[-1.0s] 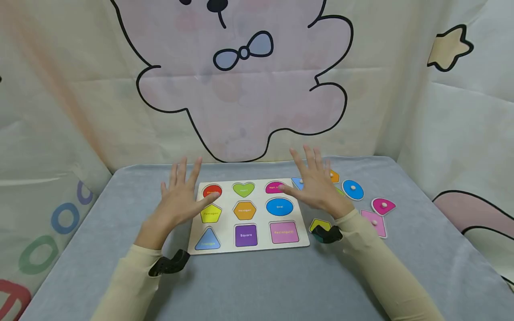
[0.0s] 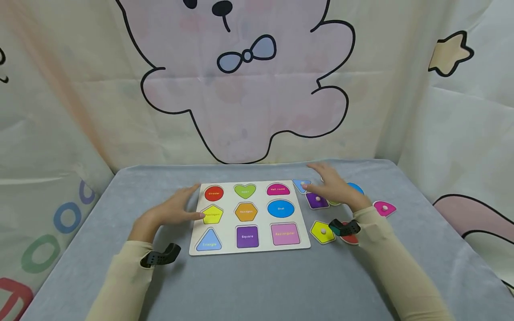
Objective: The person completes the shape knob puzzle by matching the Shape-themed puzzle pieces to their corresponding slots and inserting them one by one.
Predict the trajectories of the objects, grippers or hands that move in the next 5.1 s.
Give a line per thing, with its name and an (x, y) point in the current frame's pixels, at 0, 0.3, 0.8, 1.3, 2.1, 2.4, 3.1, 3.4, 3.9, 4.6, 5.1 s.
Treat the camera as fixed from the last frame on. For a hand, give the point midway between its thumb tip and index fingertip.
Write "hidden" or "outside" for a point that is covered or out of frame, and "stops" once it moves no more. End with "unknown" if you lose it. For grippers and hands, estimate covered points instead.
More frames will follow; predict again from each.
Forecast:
red circle puzzle piece: (350, 235) (350, 235) (350, 235) (350, 235) (343, 225) (330, 214) (288, 198) (274, 192) (257, 184) (234, 187) (218, 190)
left hand: (205, 201) (204, 208) stops
right hand: (310, 176) (316, 182) (331, 200) (348, 227) (349, 225) (335, 215) (293, 198) (278, 192) (261, 185) (236, 186) (222, 189)

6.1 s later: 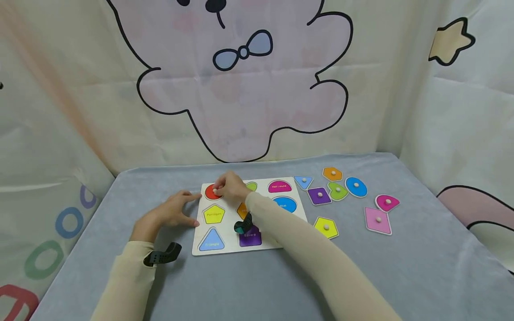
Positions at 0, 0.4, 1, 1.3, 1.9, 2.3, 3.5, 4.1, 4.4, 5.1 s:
right hand: (216, 191) (215, 192) (223, 185) (231, 182) (249, 180) (266, 177) (316, 178) (329, 183) (336, 187) (340, 189)

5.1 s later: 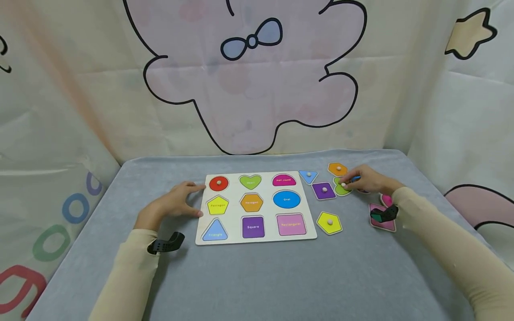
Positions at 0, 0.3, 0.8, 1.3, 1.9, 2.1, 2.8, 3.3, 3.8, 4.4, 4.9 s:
green heart puzzle piece: (342, 186) (342, 183) (339, 178) (327, 176) (312, 178) (307, 179) (288, 181) (276, 181) (260, 181) (249, 181) (249, 181)
right hand: (346, 186) (346, 183) (343, 178) (332, 176) (317, 177) (311, 179) (294, 181) (280, 180) (265, 181) (253, 181) (252, 182)

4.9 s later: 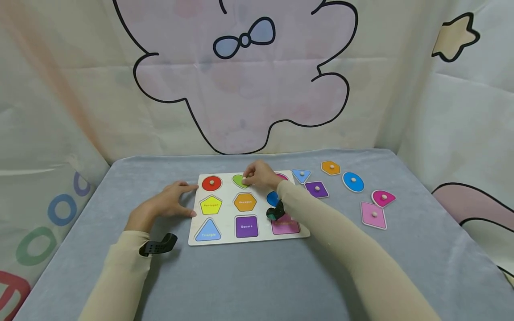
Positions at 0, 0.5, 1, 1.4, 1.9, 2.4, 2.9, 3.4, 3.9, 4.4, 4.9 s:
right hand: (246, 181) (246, 183) (245, 181) (252, 174) (267, 169) (287, 168) (317, 170) (344, 175) (371, 180) (388, 194) (389, 197)

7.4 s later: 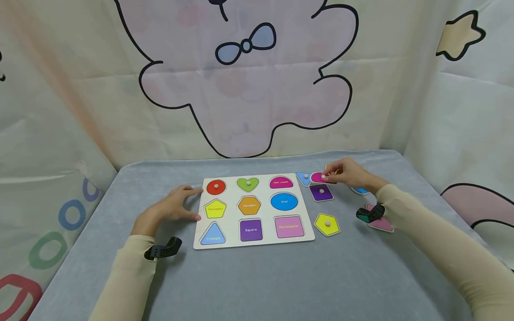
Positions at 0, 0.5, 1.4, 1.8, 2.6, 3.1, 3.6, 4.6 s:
magenta half-round puzzle piece: (322, 177) (313, 178) (298, 178) (292, 178) (281, 179) stops
right hand: (327, 178) (317, 178) (302, 179) (297, 179) (286, 179) (284, 182) (284, 182) (300, 184)

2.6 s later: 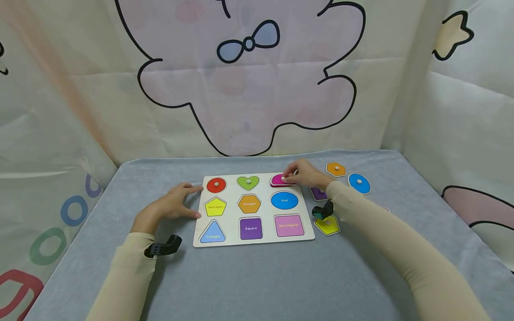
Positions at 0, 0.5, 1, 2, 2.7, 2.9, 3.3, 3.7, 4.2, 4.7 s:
yellow pentagon puzzle piece: (327, 225) (327, 225) (327, 225) (327, 225) (327, 225) (327, 225) (327, 225) (327, 226) (327, 223) (316, 213)
right hand: (287, 180) (284, 182) (285, 183) (300, 186) (316, 202) (320, 208) (330, 223) (332, 230) (332, 226) (321, 216)

